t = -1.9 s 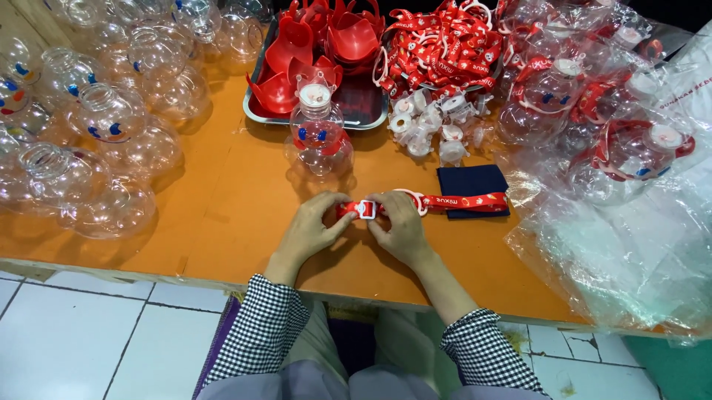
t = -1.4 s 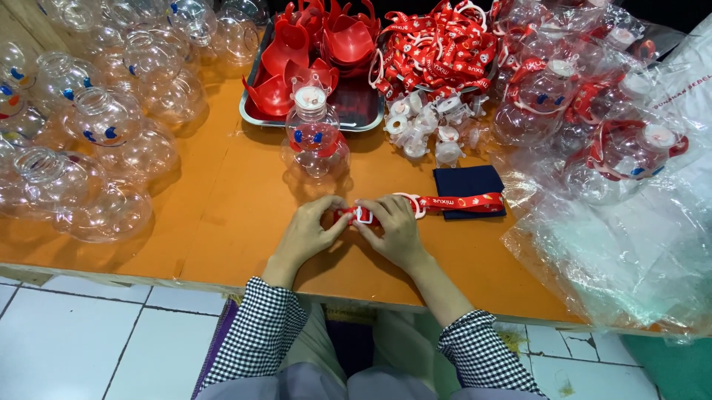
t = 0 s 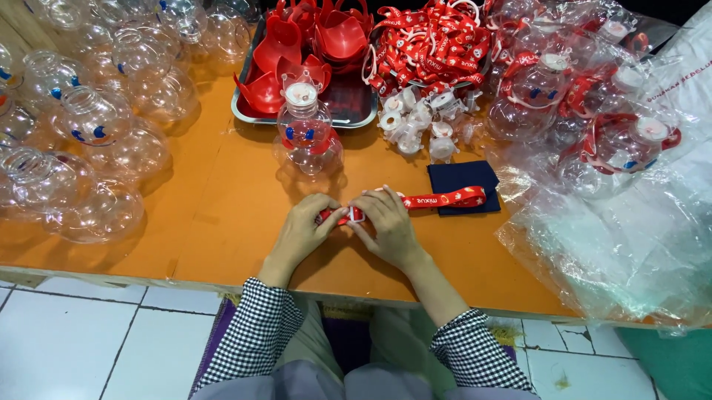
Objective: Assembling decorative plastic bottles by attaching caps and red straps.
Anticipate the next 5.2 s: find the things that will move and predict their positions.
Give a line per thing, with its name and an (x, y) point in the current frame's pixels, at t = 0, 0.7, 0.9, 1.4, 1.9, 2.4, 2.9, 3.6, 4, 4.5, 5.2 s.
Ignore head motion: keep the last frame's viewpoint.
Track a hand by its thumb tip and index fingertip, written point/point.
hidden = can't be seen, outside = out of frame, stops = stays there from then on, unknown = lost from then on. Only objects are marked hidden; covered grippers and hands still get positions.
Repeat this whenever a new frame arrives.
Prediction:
red lanyard strap with white ring: (407, 202) (423, 202) (426, 201) (421, 202) (416, 205) (410, 205) (412, 205) (381, 206) (387, 201) (367, 199) (375, 200)
left hand: (346, 212)/(342, 212) (346, 208)/(320, 214) (350, 208)/(320, 217) (350, 216)/(350, 212) (355, 211)/(339, 224) (351, 212)/(341, 226) (347, 221)/(357, 197) (341, 210)/(340, 204) (340, 204)/(336, 193) (328, 178)/(316, 188) (313, 177)/(307, 186)
right hand: (348, 223)/(350, 204) (360, 212)/(360, 192) (361, 209)/(365, 191) (358, 218)/(361, 199) (349, 225)/(355, 206) (354, 228)/(353, 208) (363, 222)/(363, 202) (379, 211)/(377, 195) (402, 205)/(393, 188) (408, 219)/(412, 200) (427, 218)/(437, 161)

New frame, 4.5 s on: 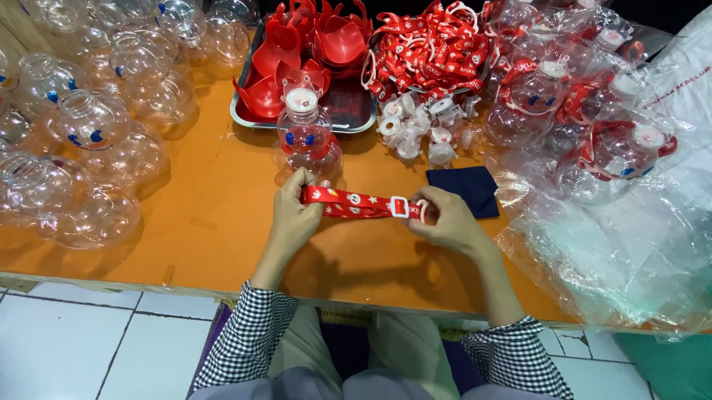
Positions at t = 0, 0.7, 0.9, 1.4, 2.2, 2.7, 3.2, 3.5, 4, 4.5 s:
left hand: (328, 184)/(316, 194) (313, 182)/(306, 192) (303, 179)/(295, 193) (300, 193)/(287, 205) (255, 193)/(270, 212) (299, 218)/(305, 233) (292, 219)/(302, 231) (291, 219)/(301, 231) (314, 215)/(310, 234) (306, 216)/(306, 236)
right hand: (408, 225)/(412, 206) (427, 224)/(437, 168) (426, 243)/(425, 179) (470, 169)/(460, 160) (432, 184)/(441, 170) (430, 209)/(433, 180) (450, 210)/(452, 178) (454, 198)/(462, 185) (424, 212)/(429, 194) (430, 200)/(433, 203)

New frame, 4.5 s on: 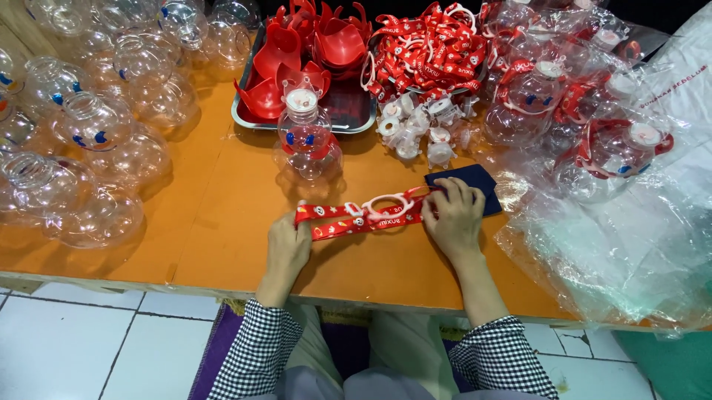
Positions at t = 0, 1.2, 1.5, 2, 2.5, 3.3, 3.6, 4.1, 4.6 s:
red lanyard strap with white ring: (367, 216) (370, 222) (370, 223) (373, 212) (373, 210) (379, 216) (380, 219) (382, 213) (397, 210)
left hand: (306, 217)/(306, 237) (308, 214)/(309, 234) (307, 217)/(310, 235) (296, 225)/(304, 234) (289, 227)/(300, 235) (305, 210)/(299, 231) (314, 214)/(305, 233) (311, 209)/(302, 233) (328, 237)/(323, 230)
right hand: (429, 200)/(432, 203) (436, 213)/(432, 194) (426, 214)/(426, 200) (457, 196)/(460, 206) (459, 197)/(452, 180) (461, 195)/(468, 181) (458, 197)/(461, 193) (468, 198)/(468, 186) (472, 186)/(477, 193)

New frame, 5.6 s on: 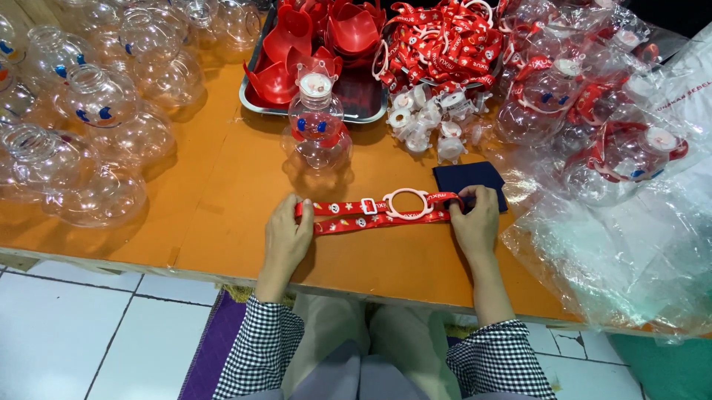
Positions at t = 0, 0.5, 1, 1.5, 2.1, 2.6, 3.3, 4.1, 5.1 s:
red lanyard strap with white ring: (383, 211) (378, 211) (386, 208) (387, 204) (392, 220) (383, 199) (407, 200) (367, 171) (363, 165)
clear snowman bottle with white cap: (319, 126) (319, 126) (319, 126) (319, 126) (319, 126) (319, 126) (344, 136) (411, 192) (399, 198)
left hand: (311, 203)/(306, 215) (340, 214)/(335, 198) (381, 219)/(374, 203) (361, 192)/(371, 175) (341, 240)/(330, 217) (324, 213)/(317, 190) (323, 211)/(318, 196) (321, 174)/(307, 163) (367, 165)/(365, 154)
right hand: (454, 202)/(462, 198) (447, 202)/(456, 188) (456, 196)/(454, 190) (452, 196)/(447, 181) (472, 199)/(461, 184) (412, 172)/(428, 140) (335, 182)/(368, 130) (400, 240)/(432, 189) (391, 246)/(425, 186)

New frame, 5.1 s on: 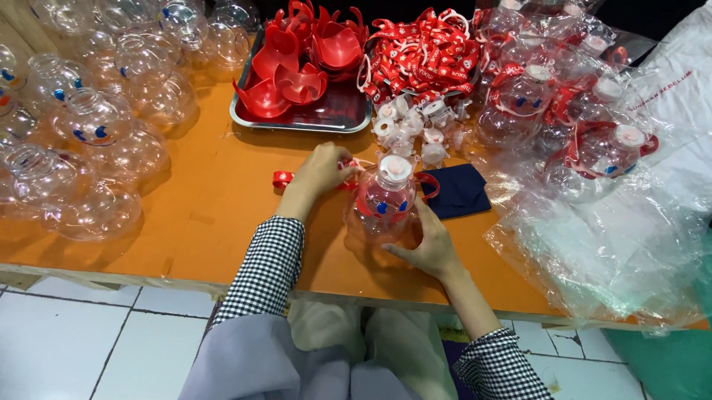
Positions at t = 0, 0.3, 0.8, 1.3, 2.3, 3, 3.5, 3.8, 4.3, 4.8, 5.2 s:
red lanyard strap with white ring: (350, 172) (355, 168) (416, 143) (382, 162) (396, 172) (407, 168) (398, 177) (413, 169) (418, 172) (383, 170) (383, 163)
clear snowman bottle with white cap: (384, 202) (383, 202) (382, 202) (385, 201) (391, 202) (396, 200) (388, 199) (394, 195) (393, 211) (377, 180) (372, 172)
left hand: (354, 173)/(352, 162) (361, 133)/(353, 118) (406, 133)/(397, 111) (364, 163)/(364, 142) (397, 183)/(392, 167) (409, 175)/(406, 162) (392, 182)/(397, 172) (393, 183)/(397, 173) (404, 172)/(408, 175) (392, 195)/(356, 128) (381, 191)/(359, 134)
right hand: (378, 248)/(408, 189) (378, 248)/(408, 189) (376, 248)/(406, 186) (377, 244)/(410, 185) (378, 243)/(411, 185) (374, 236)/(406, 187) (368, 236)/(406, 188) (367, 237)/(406, 187) (368, 236)/(406, 185) (363, 224)/(401, 170) (418, 186)/(425, 175)

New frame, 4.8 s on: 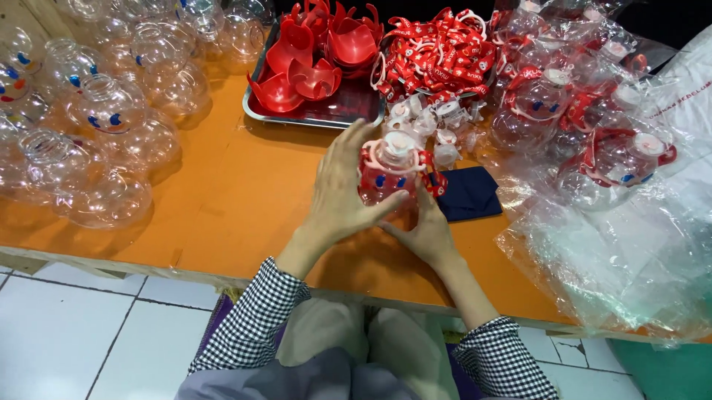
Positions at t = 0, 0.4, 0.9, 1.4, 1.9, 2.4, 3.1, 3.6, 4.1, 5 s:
red lanyard strap with white ring: (400, 170) (398, 163) (385, 163) (392, 164) (391, 164) (391, 167) (385, 170) (379, 169) (383, 174) (394, 169)
left hand: (408, 196)/(375, 126) (394, 191)/(375, 133) (376, 143)/(369, 146) (381, 140)/(376, 149) (385, 138)/(375, 159) (369, 144)/(369, 160) (365, 154)/(363, 170) (367, 164)/(364, 181) (368, 167)/(362, 188) (396, 197)/(380, 157)
right hand: (374, 223)/(414, 171) (431, 188)/(438, 177) (416, 143)/(412, 146) (411, 138)/(404, 154) (401, 138)/(406, 146) (410, 148)/(411, 152) (414, 152)/(415, 156) (412, 154)/(412, 160) (416, 160)/(415, 167) (422, 146)/(421, 132)

